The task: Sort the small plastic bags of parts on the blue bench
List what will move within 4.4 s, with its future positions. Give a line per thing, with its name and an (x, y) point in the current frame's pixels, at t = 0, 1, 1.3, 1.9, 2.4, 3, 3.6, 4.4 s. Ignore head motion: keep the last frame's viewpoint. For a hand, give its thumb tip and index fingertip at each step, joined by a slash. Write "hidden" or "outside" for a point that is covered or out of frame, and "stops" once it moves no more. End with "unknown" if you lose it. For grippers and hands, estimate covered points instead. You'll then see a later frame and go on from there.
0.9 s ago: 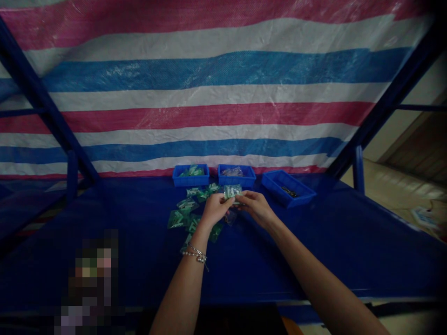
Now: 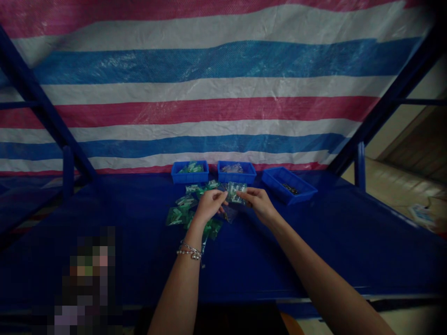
right hand: (236, 193)/(241, 199) (233, 193)/(233, 197) (232, 199)/(229, 193) (236, 193)/(232, 182) (233, 196)/(232, 197) (235, 195)/(234, 189) (239, 197)/(234, 195) (235, 190)/(232, 200)

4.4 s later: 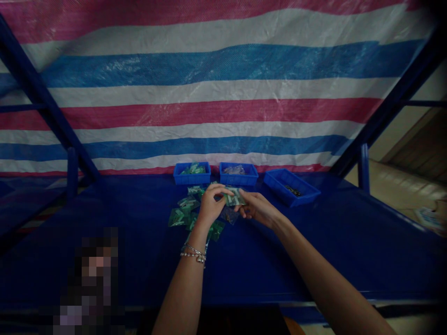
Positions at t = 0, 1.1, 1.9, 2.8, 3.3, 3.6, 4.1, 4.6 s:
small green plastic bag of white parts: (234, 197) (235, 193) (233, 192) (239, 189) (232, 195) (207, 186) (193, 169) (193, 169)
left hand: (226, 197)/(233, 195) (236, 199)/(233, 199) (233, 197)/(229, 197) (200, 181)/(204, 183) (186, 182)/(189, 182) (189, 185)/(191, 185) (193, 188)/(195, 187) (198, 189)/(199, 188)
right hand: (238, 191)/(235, 201) (237, 197)/(236, 197) (237, 196)/(235, 194) (250, 184)/(245, 184) (237, 193)/(235, 192) (210, 180)/(208, 179) (215, 159)/(217, 151) (251, 189)/(251, 190)

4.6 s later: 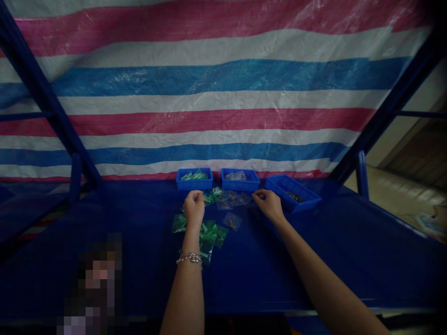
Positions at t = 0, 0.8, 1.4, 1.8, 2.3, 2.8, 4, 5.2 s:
small clear plastic bag of parts: (242, 199) (242, 199) (242, 199) (242, 199) (242, 199) (242, 202) (236, 207) (236, 211)
left hand: (201, 195)/(203, 193) (200, 193)/(201, 192) (200, 194)/(202, 193) (201, 195)/(202, 193) (202, 195)/(204, 194) (204, 196)/(206, 193) (234, 210)/(232, 212) (233, 204)/(231, 206)
right hand: (254, 195)/(253, 196) (249, 202)/(251, 194) (246, 203)/(248, 201) (244, 204)/(243, 199) (243, 204)/(243, 198) (247, 206)/(245, 199) (236, 205)/(235, 203) (234, 206)/(234, 210)

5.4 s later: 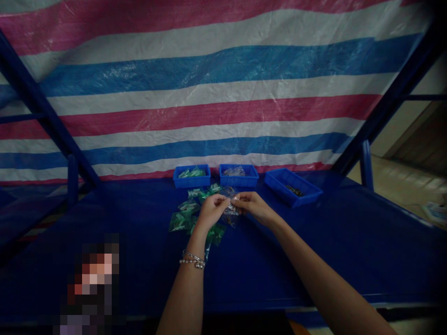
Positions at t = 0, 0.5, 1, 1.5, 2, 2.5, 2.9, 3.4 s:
small clear plastic bag of parts: (231, 207) (230, 205) (229, 201) (228, 199) (230, 201) (228, 196) (230, 201) (226, 196)
left hand: (231, 201)/(229, 204) (230, 200)/(227, 203) (231, 204)/(229, 204) (227, 201)/(226, 200) (226, 200)/(228, 199) (220, 194)/(223, 189) (229, 199)/(228, 197) (211, 190)/(209, 188)
right hand: (231, 202)/(234, 206) (231, 203)/(233, 206) (231, 201)/(233, 206) (233, 194)/(233, 202) (233, 194)/(230, 207) (233, 198)/(234, 199) (232, 199)/(233, 202) (237, 191)/(233, 197)

